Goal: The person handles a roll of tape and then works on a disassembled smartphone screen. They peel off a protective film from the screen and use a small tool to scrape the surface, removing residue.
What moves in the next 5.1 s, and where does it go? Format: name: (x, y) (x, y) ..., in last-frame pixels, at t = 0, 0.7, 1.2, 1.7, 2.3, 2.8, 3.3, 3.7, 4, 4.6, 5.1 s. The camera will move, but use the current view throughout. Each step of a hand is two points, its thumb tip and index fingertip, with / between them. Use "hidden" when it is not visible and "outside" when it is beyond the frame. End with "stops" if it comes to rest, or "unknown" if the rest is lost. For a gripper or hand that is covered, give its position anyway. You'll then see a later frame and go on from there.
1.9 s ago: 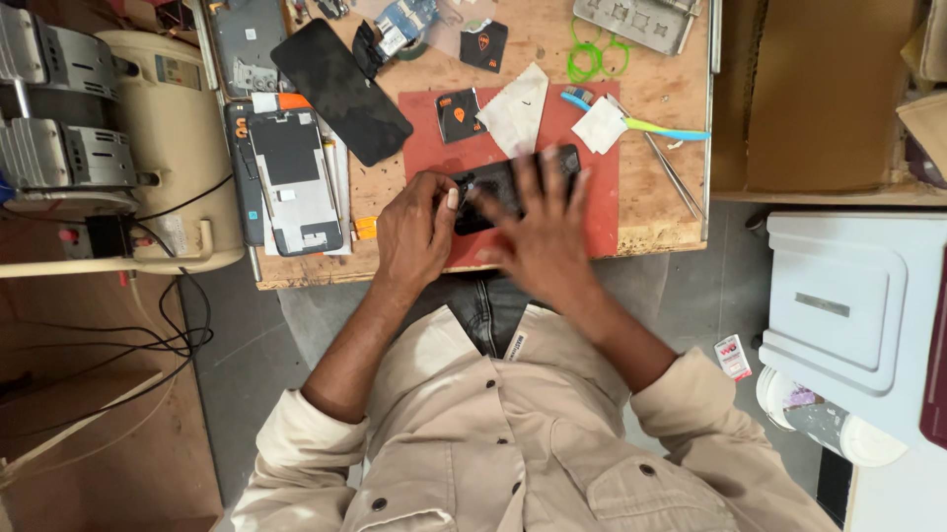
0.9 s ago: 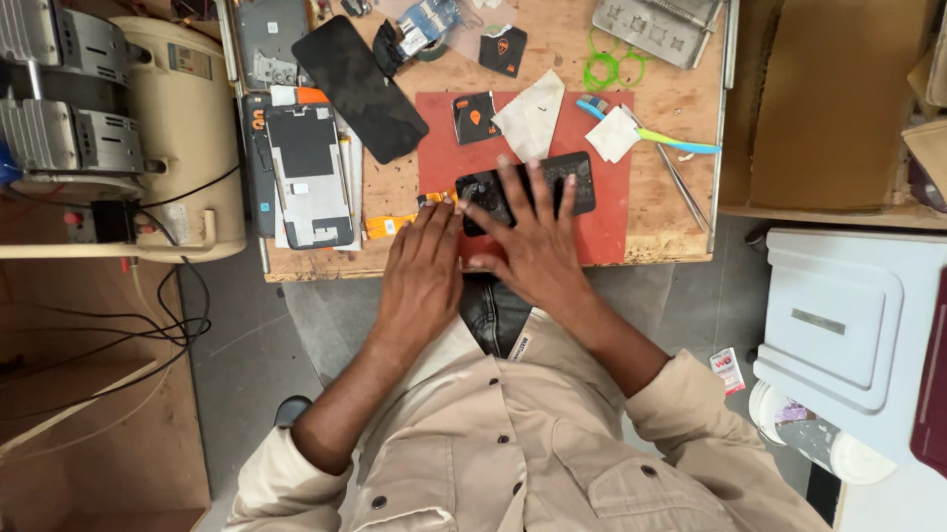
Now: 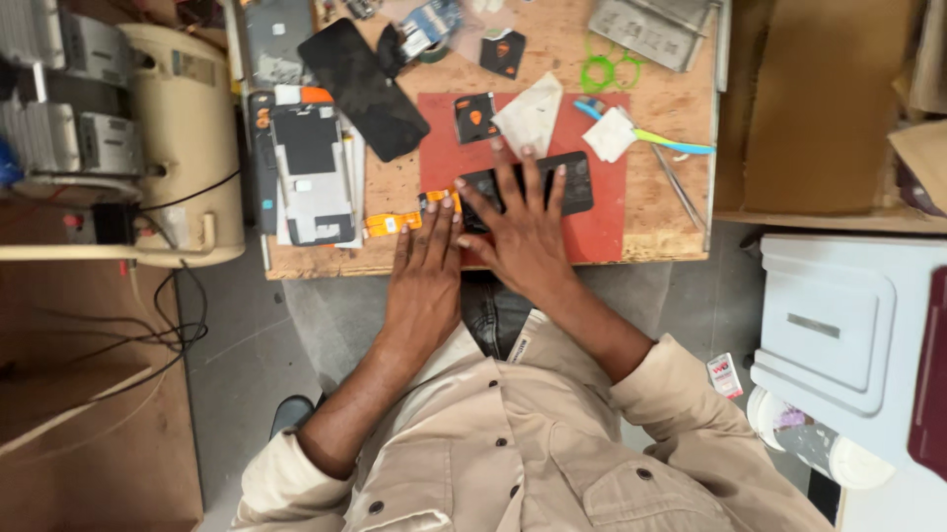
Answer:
smartphone screen with orange flex cable: (525, 192) (525, 192) (525, 192) (525, 192) (529, 200) (500, 210) (502, 195) (497, 209) (500, 212) (486, 212) (479, 212)
small thin scraping blade: hidden hidden hidden hidden hidden hidden hidden (655, 99) (583, 239) (570, 218) (552, 228)
left hand: (447, 270)/(451, 216) (445, 275)/(452, 214) (446, 275)/(453, 213) (459, 268)/(466, 212) (499, 228)/(501, 188) (482, 193)/(476, 184) (489, 238)/(519, 158) (478, 233)/(517, 179) (527, 278)/(539, 208) (527, 291)/(532, 225) (538, 277)/(531, 216)
right hand: (460, 239)/(460, 181) (543, 222)/(572, 166) (550, 226)/(587, 163) (534, 235)/(562, 173) (545, 241)/(555, 194) (587, 190)/(592, 171) (627, 116)/(634, 112) (666, 107)/(664, 93) (589, 238)/(590, 232) (576, 215)/(578, 208) (559, 230)/(565, 225)

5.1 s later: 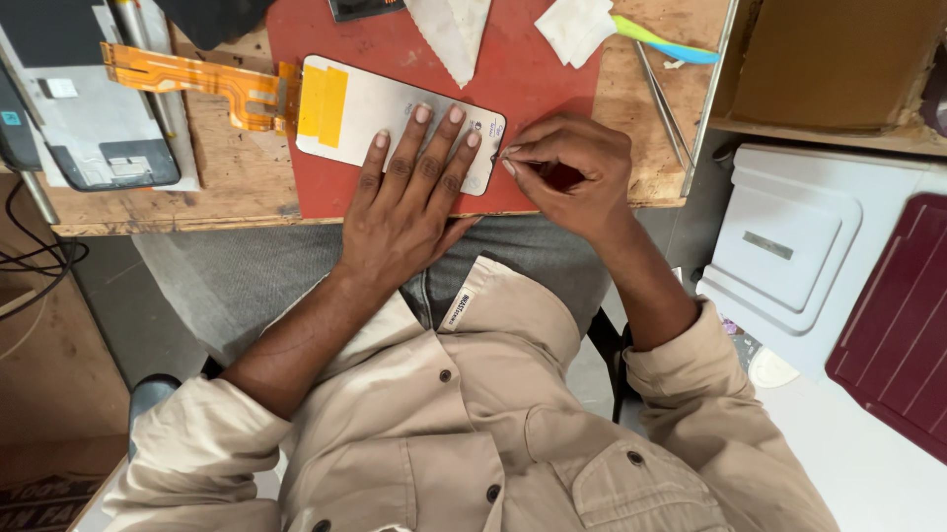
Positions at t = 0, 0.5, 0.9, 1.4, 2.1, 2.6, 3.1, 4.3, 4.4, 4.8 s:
small thin scraping blade: (500, 155) (506, 154) (506, 150) (516, 133) (513, 134) (514, 130) (513, 117) (518, 132) (514, 131) (515, 118)
right hand: (509, 158)/(518, 152) (514, 154)/(525, 152) (517, 148)/(527, 147) (520, 140)/(534, 146) (519, 137)/(531, 137) (519, 135)/(531, 135) (522, 124)/(533, 123) (522, 135)/(533, 136) (523, 131)/(532, 130) (522, 124)/(529, 116)

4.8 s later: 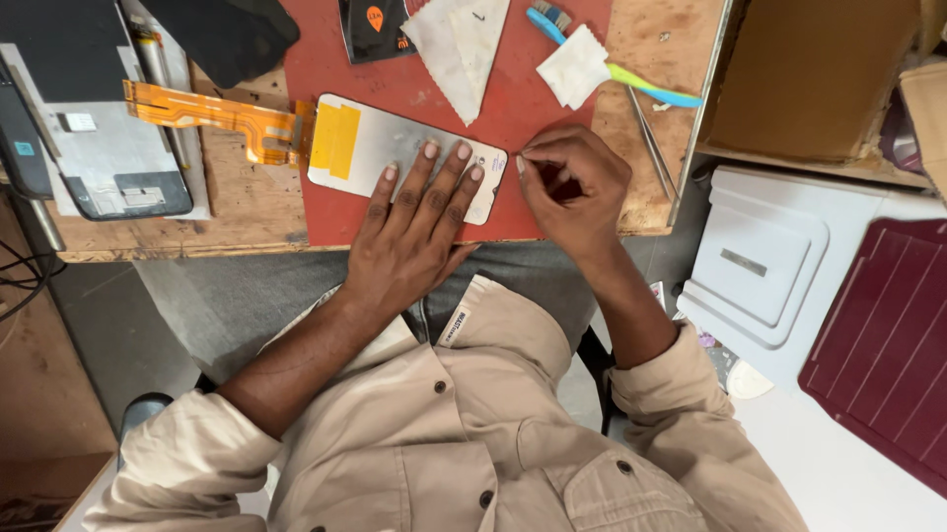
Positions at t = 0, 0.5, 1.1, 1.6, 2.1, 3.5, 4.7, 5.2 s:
small thin scraping blade: (515, 154) (508, 138) (497, 234) (505, 203) (498, 202) (498, 201) (488, 230) (518, 196)
left hand: (475, 244)/(475, 168) (471, 246)/(474, 170) (493, 238)/(474, 234) (458, 252)/(452, 162) (472, 271)/(483, 170) (476, 265)/(484, 171) (472, 260)/(480, 184) (463, 253)/(437, 223)
right hand: (521, 159)/(529, 153) (515, 150)/(521, 146) (508, 234)/(509, 222) (519, 207)/(524, 199) (506, 205)/(513, 203) (504, 211)/(509, 210) (496, 238)/(501, 230) (532, 194)/(529, 191)

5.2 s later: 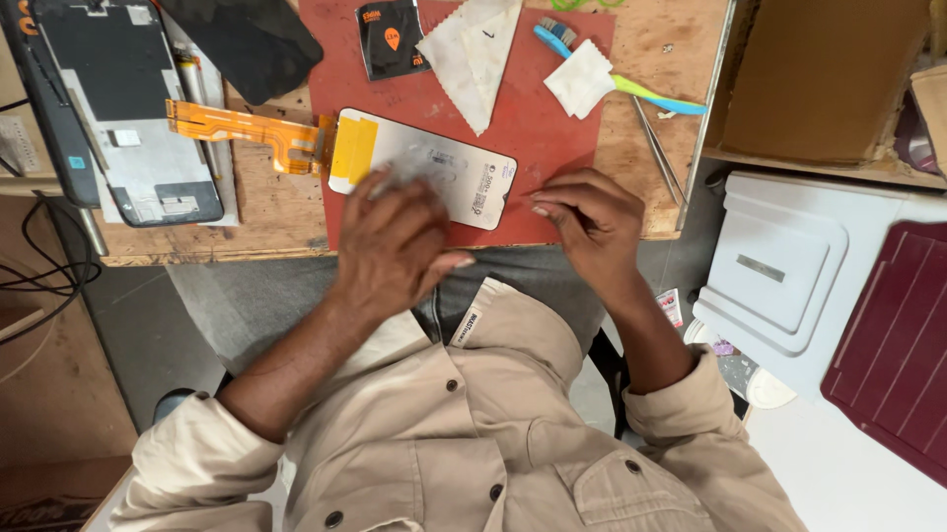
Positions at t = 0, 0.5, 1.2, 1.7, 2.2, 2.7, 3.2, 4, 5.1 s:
smartphone screen with orange flex cable: (422, 168) (418, 170) (416, 168) (415, 169) (419, 170) (421, 172) (420, 177) (407, 150) (407, 148)
small thin scraping blade: (525, 201) (513, 198) (513, 196) (517, 184) (518, 175) (521, 168) (537, 157) (505, 210) (481, 218)
left hand: (472, 257)/(447, 228) (481, 262)/(482, 167) (481, 260)/(483, 166) (477, 259)/(477, 165) (480, 258)/(482, 167) (467, 235)/(482, 142) (464, 232)/(479, 154) (449, 211)/(481, 180) (458, 208)/(431, 106)
right hand: (540, 199)/(536, 196) (523, 197)/(528, 193) (520, 195)/(527, 195) (522, 187)/(531, 184) (526, 172)/(536, 170) (532, 167)/(540, 164) (548, 161)/(556, 159) (519, 209)/(517, 202) (489, 218)/(496, 216)

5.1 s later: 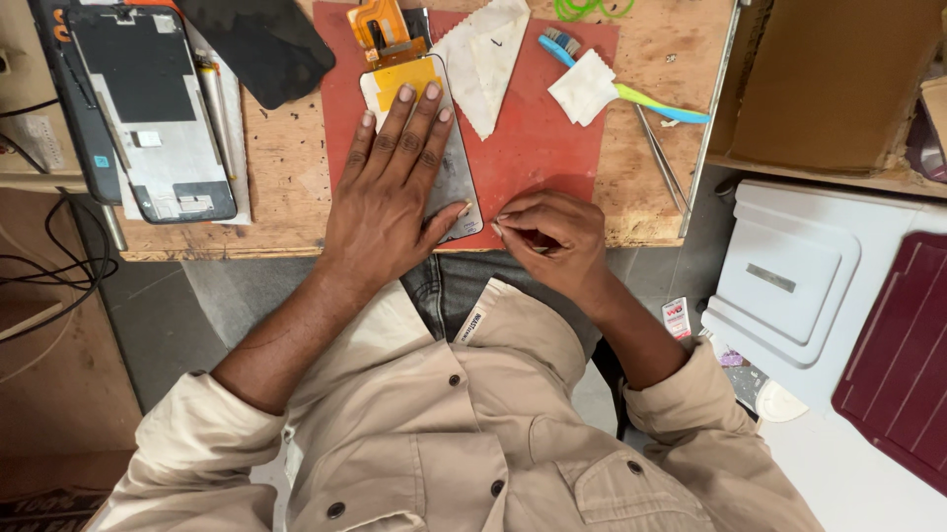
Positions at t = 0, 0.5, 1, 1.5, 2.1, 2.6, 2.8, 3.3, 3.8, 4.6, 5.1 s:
small thin scraping blade: (491, 220) (491, 217) (491, 223) (491, 224) (489, 221) (489, 221) (489, 220) (491, 220) (484, 209) (488, 218) (555, 206)
left hand: (470, 210)/(446, 110) (470, 210)/(444, 111) (469, 210)/(446, 111) (469, 211)/(445, 112) (469, 208)/(445, 112) (468, 209)/(445, 111) (468, 208)/(446, 111) (468, 209)/(445, 110) (470, 207)/(446, 110) (469, 209)/(446, 110) (488, 184)/(403, 84)
right hand: (500, 221)/(507, 218) (498, 224)/(506, 220) (500, 229)/(509, 226) (500, 229)/(509, 227) (497, 226)/(507, 224) (498, 225)/(509, 224) (497, 225)/(508, 222) (499, 226)/(508, 223) (489, 210)/(500, 206) (498, 228)/(499, 226) (561, 208)/(562, 202)

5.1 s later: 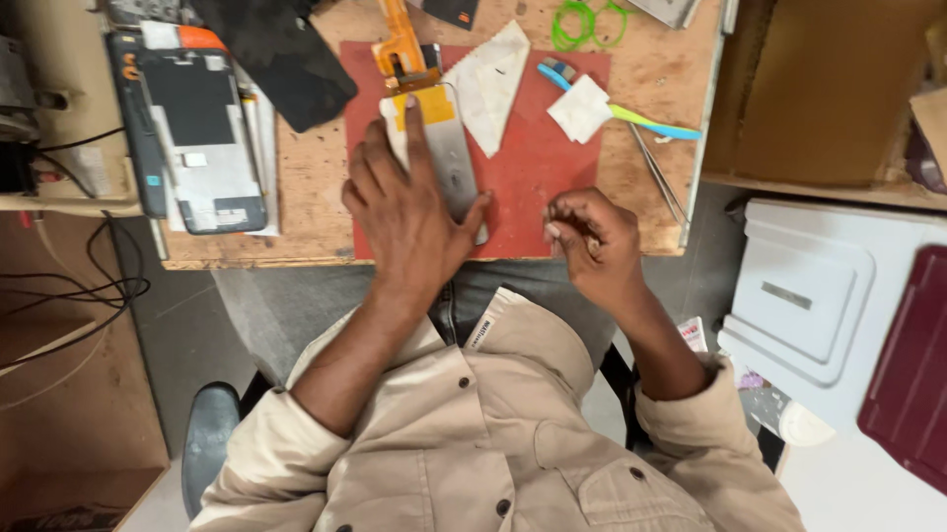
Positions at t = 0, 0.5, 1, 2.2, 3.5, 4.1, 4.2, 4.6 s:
smartphone screen with orange flex cable: (435, 167) (423, 171) (367, 161) (455, 151) (484, 157) stops
small thin scraping blade: (547, 216) (570, 175) hidden hidden (446, 227) (441, 231) (442, 231) (433, 229)
blue and green toothbrush: (617, 111) (617, 111) (617, 111) (636, 56) (643, 54) stops
triangular folded white cloth: (488, 84) (488, 84) (480, 72) (622, 4) hidden hidden hidden hidden
small square white wipe: (580, 109) (580, 109) (580, 109) (621, 27) hidden hidden hidden hidden
left hand: (485, 195)/(406, 106) (461, 179)/(372, 85) (405, 164)/(325, 54) (490, 179)/(513, 72) (437, 215)/(477, 176) stops
right hand: (553, 217)/(553, 212) (570, 179)/(573, 173) (477, 135)/(511, 95) (651, 74)/(657, 46) (454, 232)/(457, 226) (451, 236)/(454, 234) (451, 237)/(455, 234) (445, 239)/(444, 237)

